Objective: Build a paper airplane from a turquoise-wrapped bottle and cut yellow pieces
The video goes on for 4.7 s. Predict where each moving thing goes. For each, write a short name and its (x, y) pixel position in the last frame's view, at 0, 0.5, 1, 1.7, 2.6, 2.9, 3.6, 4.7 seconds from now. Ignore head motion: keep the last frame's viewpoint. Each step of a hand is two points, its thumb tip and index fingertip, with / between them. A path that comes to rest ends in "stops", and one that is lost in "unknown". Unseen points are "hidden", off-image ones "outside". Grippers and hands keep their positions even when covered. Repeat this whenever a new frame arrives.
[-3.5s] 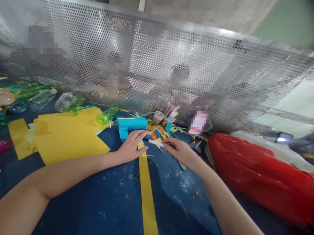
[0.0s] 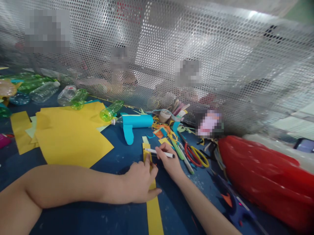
yellow paper strip: (153, 197) (153, 198) (153, 199) (153, 200) (152, 195) (152, 193) (164, 148) (150, 164)
white marker pen: (161, 153) (160, 152) (162, 151) (166, 153) (170, 147) (169, 148) hidden (170, 146)
left hand: (160, 190)/(154, 165) (160, 190)/(154, 166) (161, 190)/(154, 166) (161, 190)/(154, 165) (152, 180)/(160, 173) (150, 181)/(157, 189) (165, 143)/(164, 144) (143, 161)/(151, 160)
right hand: (155, 147)/(160, 153) (154, 147)/(158, 151) (157, 146)/(162, 152) (162, 147)/(166, 153) (177, 139)/(169, 145) (177, 138)/(168, 146) (175, 139)/(168, 143) (173, 140)/(167, 141)

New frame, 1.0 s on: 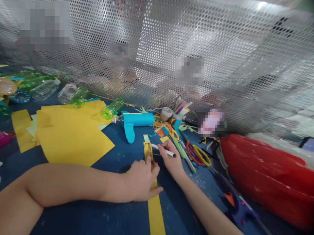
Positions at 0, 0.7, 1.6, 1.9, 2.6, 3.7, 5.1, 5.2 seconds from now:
yellow paper strip: (154, 198) (154, 198) (153, 193) (153, 192) (166, 147) (151, 162) (155, 161) (155, 161)
white marker pen: (164, 150) (167, 152) (172, 146) (171, 146) hidden (171, 144) (169, 152) (169, 152)
left hand: (162, 189)/(155, 164) (162, 189)/(155, 164) (153, 179)/(161, 172) (151, 180)/(159, 188) (167, 142)/(166, 142) (144, 159)/(152, 159) (153, 170)/(155, 162) (153, 170)/(155, 162)
right hand: (158, 144)/(163, 150) (163, 146)/(168, 152) (178, 137)/(170, 144) (179, 137)/(170, 145) (177, 138)/(169, 141) (175, 139)/(169, 139) (160, 146)/(167, 152) (160, 145)/(167, 152)

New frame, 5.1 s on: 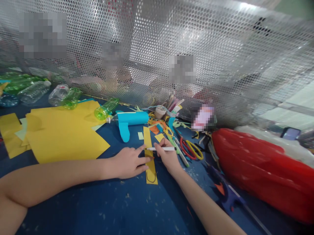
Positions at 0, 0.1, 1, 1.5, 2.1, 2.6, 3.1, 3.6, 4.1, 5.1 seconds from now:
white marker pen: (163, 149) (163, 149) (163, 149) (162, 149) (162, 148) (165, 149) (166, 148) (170, 147) (163, 142) (145, 145)
left hand: (148, 167)/(151, 159) (148, 166)/(150, 159) (147, 167)/(151, 159) (148, 167)/(151, 159) (148, 166)/(151, 159) (148, 167)/(152, 159) (148, 167)/(152, 158) (148, 167)/(152, 154) (133, 142)/(138, 139) (134, 133)/(140, 130)
right hand: (154, 143)/(161, 149) (155, 143)/(161, 149) (155, 143)/(161, 148) (154, 143)/(161, 148) (154, 142)/(159, 147) (159, 143)/(165, 149) (161, 143)/(168, 148) (166, 138)/(171, 147) (167, 138)/(166, 143) (151, 143)/(149, 145)

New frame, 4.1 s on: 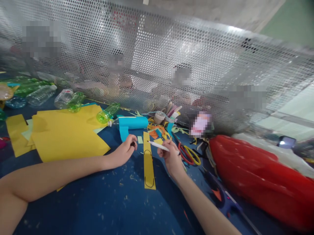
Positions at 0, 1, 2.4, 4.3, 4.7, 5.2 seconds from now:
yellow paper strip: (149, 162) (149, 162) (149, 162) (145, 140) (146, 132) (146, 136)
red and yellow scissors: (188, 153) (188, 153) (183, 150) hidden (160, 152) (160, 154)
white marker pen: (162, 147) (145, 149) (165, 148) hidden hidden hidden
left hand: (133, 145)/(138, 142) (134, 136)/(139, 134) (146, 151)/(138, 152) (150, 129)/(150, 123) (148, 128)/(143, 114) (148, 130)/(145, 116)
right hand: (165, 142)/(165, 147) (150, 147)/(148, 148) (185, 149)/(189, 152) unknown

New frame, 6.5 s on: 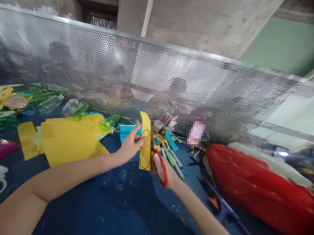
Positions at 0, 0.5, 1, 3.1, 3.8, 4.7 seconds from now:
yellow paper strip: (146, 142) (146, 144) (145, 143) (145, 132) (139, 125) (143, 131)
red and yellow scissors: (157, 159) (156, 161) (157, 157) (160, 152) (157, 155) (158, 154)
left hand: (147, 137)/(144, 125) (147, 138)/(144, 126) (147, 136)/(145, 125) (155, 147)/(153, 159) (142, 125)/(140, 131) (147, 133)/(147, 135)
right hand: (152, 151)/(150, 163) (152, 153)/(148, 163) (153, 153)/(153, 165) (158, 149)/(161, 164) (156, 153)/(154, 167) (156, 154)/(150, 162)

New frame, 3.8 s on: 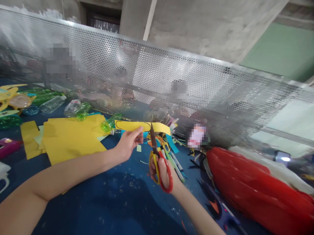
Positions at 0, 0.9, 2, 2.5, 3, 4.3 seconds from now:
yellow paper strip: (140, 127) (145, 133) (142, 131) (140, 128) (138, 126) (139, 123)
left hand: (144, 127)/(142, 132) (148, 134)/(148, 137) (146, 132)/(145, 138) (144, 131)/(143, 135) (143, 129)/(143, 133) (145, 131)/(145, 135)

